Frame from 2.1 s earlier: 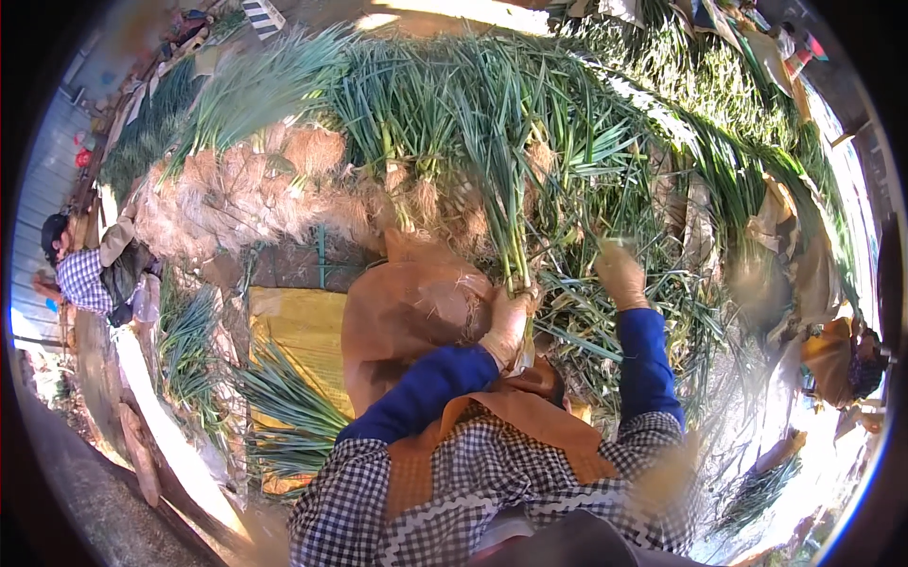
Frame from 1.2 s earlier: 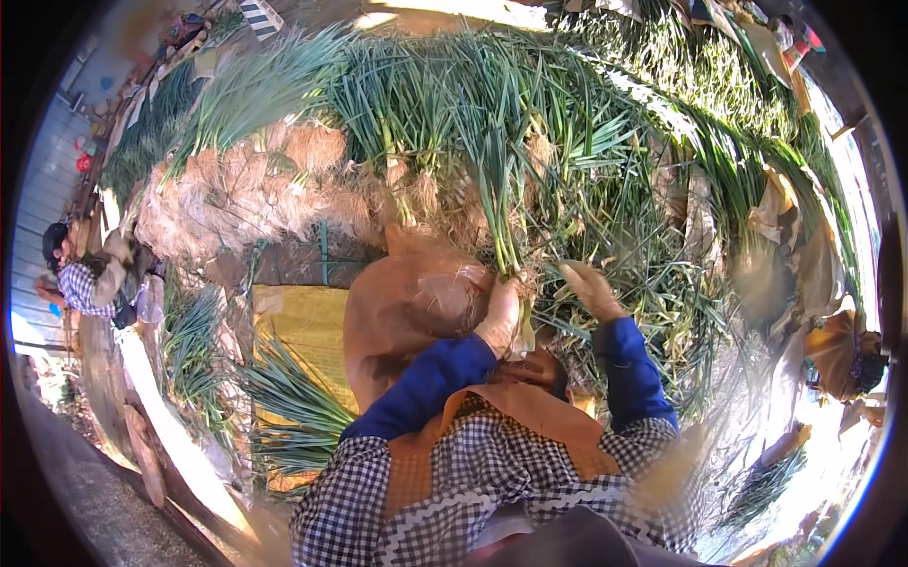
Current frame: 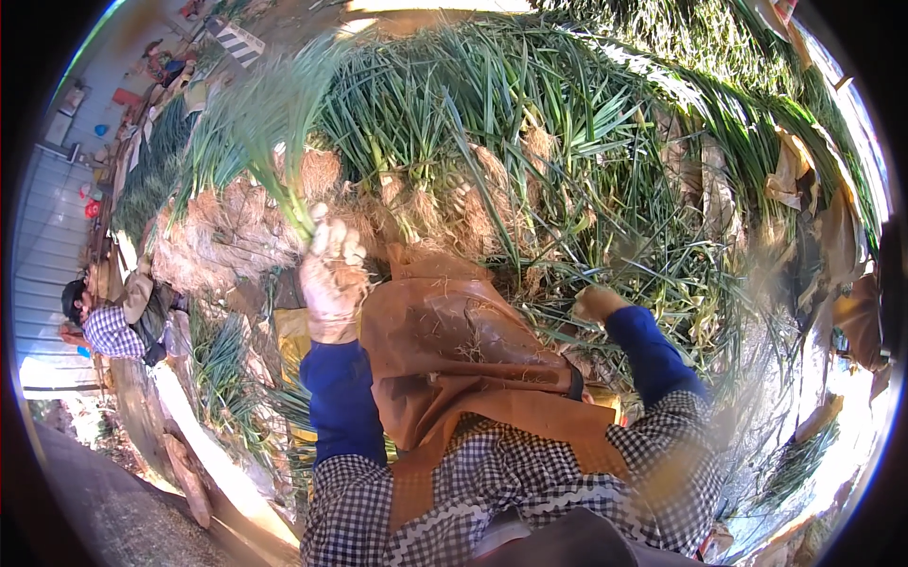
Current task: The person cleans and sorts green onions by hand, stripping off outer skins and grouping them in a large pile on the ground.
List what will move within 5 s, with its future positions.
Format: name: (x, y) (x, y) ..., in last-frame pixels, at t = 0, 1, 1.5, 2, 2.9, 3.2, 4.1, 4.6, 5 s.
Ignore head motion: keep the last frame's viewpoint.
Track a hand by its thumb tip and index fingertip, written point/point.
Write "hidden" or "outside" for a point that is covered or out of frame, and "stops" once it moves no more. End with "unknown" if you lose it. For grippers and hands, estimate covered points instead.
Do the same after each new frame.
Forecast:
bunch of green onions: (291, 198) (478, 253) (485, 250) (485, 254) (487, 250) (478, 256) (426, 209) (435, 208) (435, 218)
green onion with roots: hidden (532, 236) (539, 226) (533, 230) (533, 216) (507, 230) hidden hidden hidden
left hand: (321, 226)/(325, 209) (541, 291)/(547, 287) (537, 293)/(534, 281) (540, 287)/(542, 279) (520, 275)/(533, 277) (508, 278)/(517, 283) (462, 237)/(473, 236) (481, 241)/(486, 235) (486, 256)/(487, 251)
right hand: (580, 312)/(582, 306) (545, 222)/(541, 231) (547, 261)/(554, 267) (614, 267)/(620, 269) (533, 226)/(522, 226) (543, 288)/(545, 301) (555, 220)/(562, 217) (608, 232)/(604, 233) (566, 186)/(563, 186)

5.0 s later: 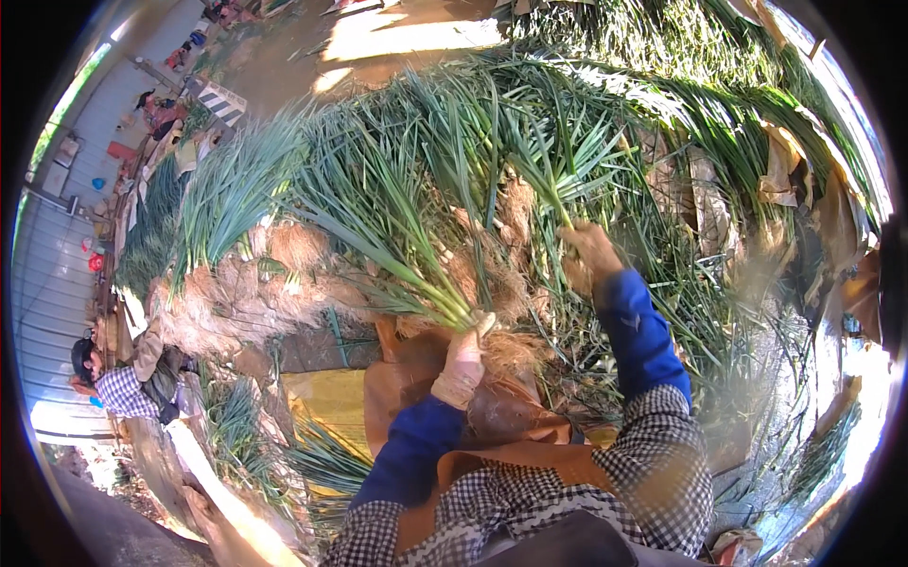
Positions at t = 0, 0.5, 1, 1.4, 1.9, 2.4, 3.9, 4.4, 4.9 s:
bunch of green onions: (430, 283) (476, 304) (472, 308) (477, 312) (479, 317) (488, 322) (490, 319) (491, 323) (500, 318)
green onion with roots: (559, 206) (535, 257) (533, 280) (540, 281) (558, 288) (559, 275) hidden hidden hidden
left hand: (484, 320)/(485, 313) (542, 346)/(537, 345) (533, 342)/(535, 339) (532, 346)/(537, 338) (526, 343)/(536, 343) (546, 362)/(547, 340) (542, 356)/(541, 340) (547, 365)/(545, 347) (545, 366)/(546, 334)
right hand: (563, 235)/(560, 234) (534, 287)/(546, 289) (657, 321)/(662, 322) (548, 292)/(533, 294) (560, 336)/(582, 341) (550, 300)/(540, 293) (573, 345)/(570, 329) (614, 356)/(610, 359) (556, 360)/(548, 348)

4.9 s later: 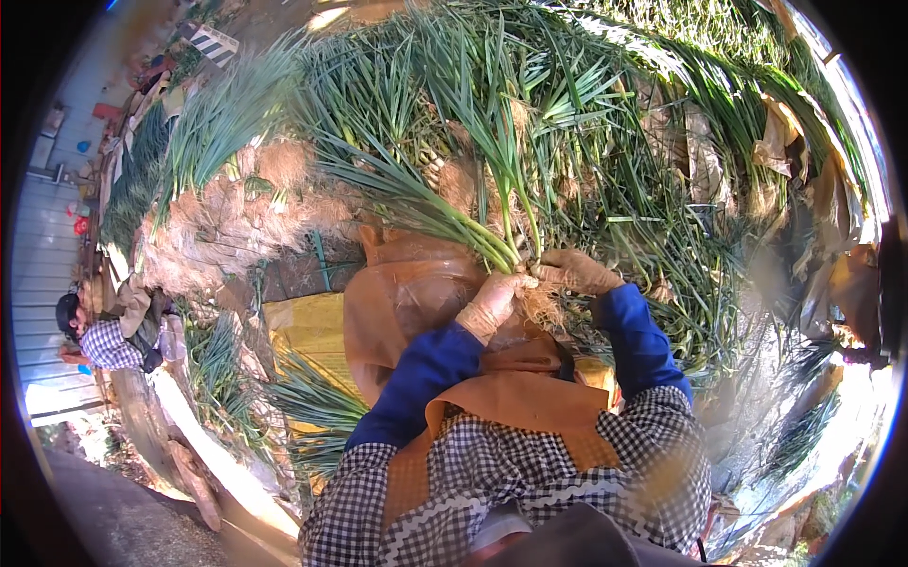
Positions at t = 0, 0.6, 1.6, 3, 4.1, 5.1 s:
bunch of green onions: (482, 232) (478, 224) (393, 187) (471, 229) (464, 227) (474, 227)
green onion with roots: hidden hidden (508, 87) (525, 206) (519, 198) (529, 199)
left hand: (528, 281)/(528, 251) (517, 255)/(526, 256) (442, 209)/(434, 190) (524, 262)/(528, 260) (525, 272)/(527, 267) (519, 254)/(524, 248)
right hand: (540, 273)/(531, 263) (539, 268)/(538, 280) (520, 127)/(527, 121) (645, 239)/(631, 246) (532, 189)/(541, 184) (551, 235)/(549, 223)

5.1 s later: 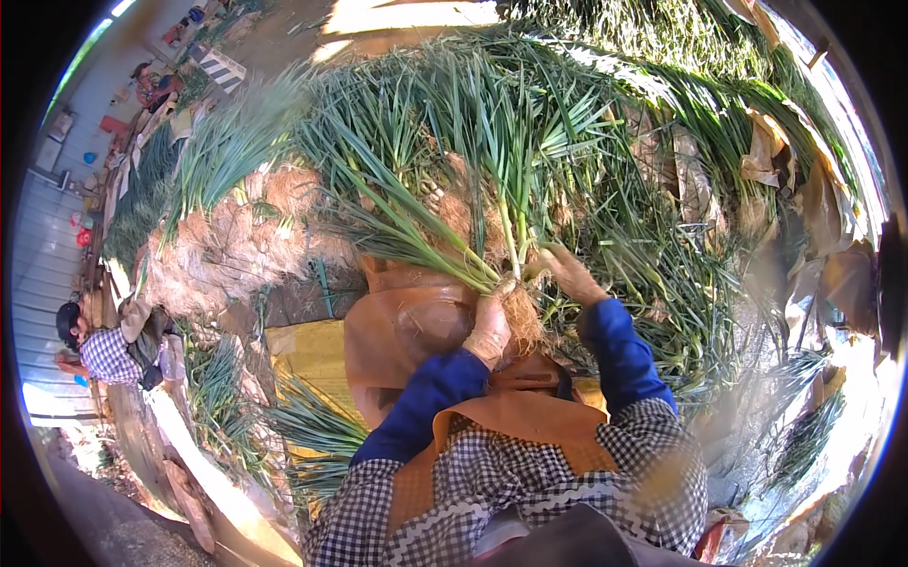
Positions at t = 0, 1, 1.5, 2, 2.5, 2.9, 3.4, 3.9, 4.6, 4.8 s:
bunch of green onions: (468, 255) (465, 260) (470, 253) (461, 256) (413, 220) (418, 231) (434, 244) (462, 253) (469, 253) (473, 250)
green onion with roots: hidden hidden hidden hidden (521, 216) (527, 226) (509, 212) (502, 216) (509, 232) (516, 227)
left hand: (512, 280)/(516, 274) (509, 295)/(514, 293) (508, 276)/(515, 272) (498, 276)/(506, 272) (447, 258)/(447, 233) (444, 267)/(448, 244) (481, 280)/(489, 272) (514, 289)/(519, 285) stops
right hand: (542, 260)/(540, 250) (514, 267)/(508, 272) (525, 258)/(524, 254) (626, 312)/(623, 311) (521, 253)/(534, 247) (552, 242)/(555, 243) (507, 242)/(516, 242) (502, 242)/(516, 247) (563, 234)/(572, 235) (503, 231)/(519, 230)

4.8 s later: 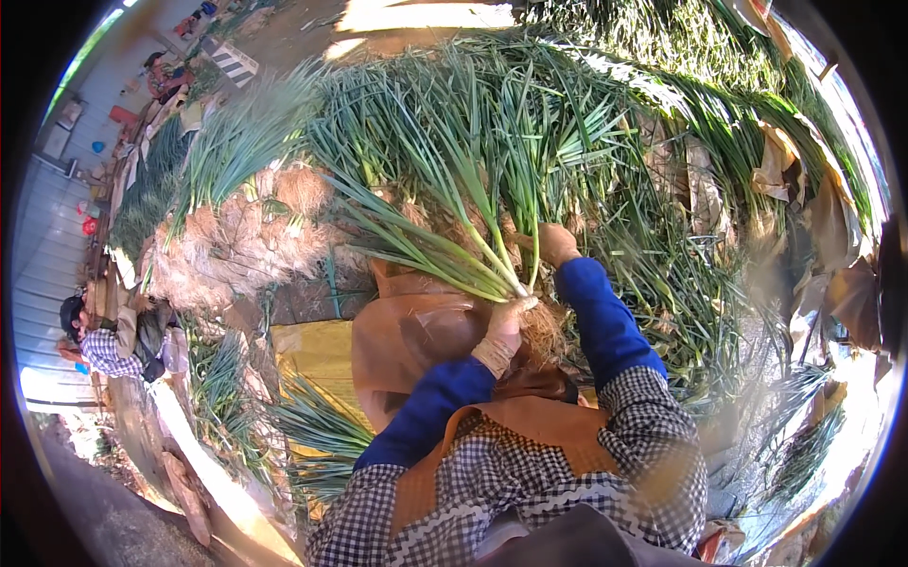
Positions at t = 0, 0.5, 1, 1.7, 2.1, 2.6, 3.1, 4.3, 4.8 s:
bunch of green onions: (490, 255) (487, 254) (470, 251) (472, 253) (471, 251) (475, 254) (474, 251) (475, 252) (483, 252)
left hand: (529, 299)/(530, 291) (514, 292)/(518, 284) (497, 290)/(500, 282) (497, 291)/(500, 286) (499, 292)/(501, 284) (506, 294)/(509, 285) (492, 294)/(513, 284) (507, 296)/(513, 285) (513, 295)/(515, 290)
right hand: (520, 238)/(536, 236) (657, 277)/(664, 285) (568, 303)/(564, 305) (586, 275)/(588, 276) (509, 224)/(504, 230) (643, 254)/(632, 262) (516, 231)/(506, 229) (512, 234)/(518, 216) (512, 244)/(524, 241)

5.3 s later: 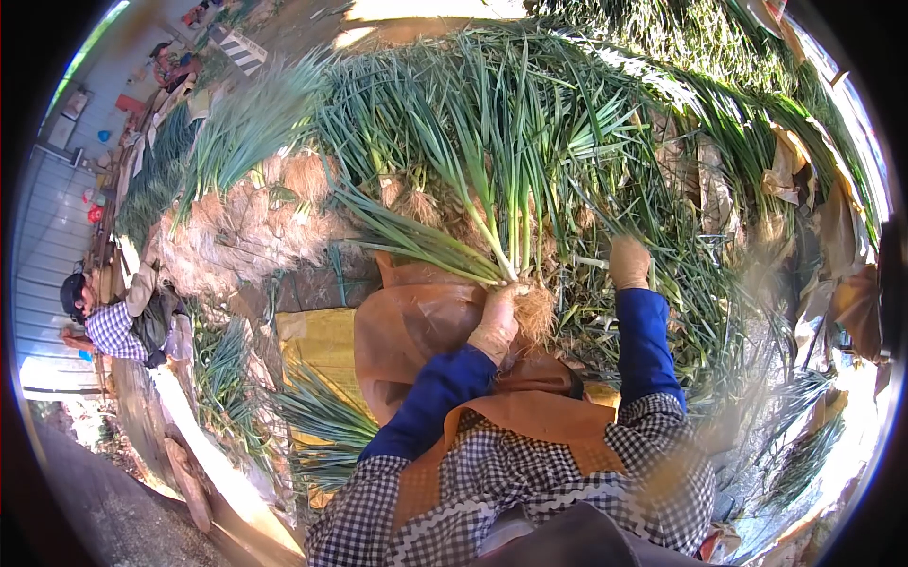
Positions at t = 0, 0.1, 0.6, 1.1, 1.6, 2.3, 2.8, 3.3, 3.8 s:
bunch of green onions: (494, 241) (493, 242) (479, 241) (486, 242) (491, 242) (427, 188) (449, 216) (475, 242) (485, 238)
green onion with roots: hidden hidden hidden hidden hidden (514, 159) (543, 195) (520, 210) (536, 222)
left hand: (526, 284)/(530, 277) (517, 286)/(521, 281) (509, 290)/(512, 284) (518, 296)/(522, 280) (516, 291)/(524, 277) (398, 258)/(430, 217) (493, 270)/(497, 247) (525, 295)/(533, 285) (518, 291)/(524, 283)
right hand: (597, 244)/(598, 247) (546, 255)/(551, 247) (510, 226)/(511, 218) (669, 174)/(670, 174) (566, 253)/(560, 258) (518, 201)/(521, 197) (560, 231)/(557, 227) (532, 237)/(533, 236) (601, 249)/(602, 247)

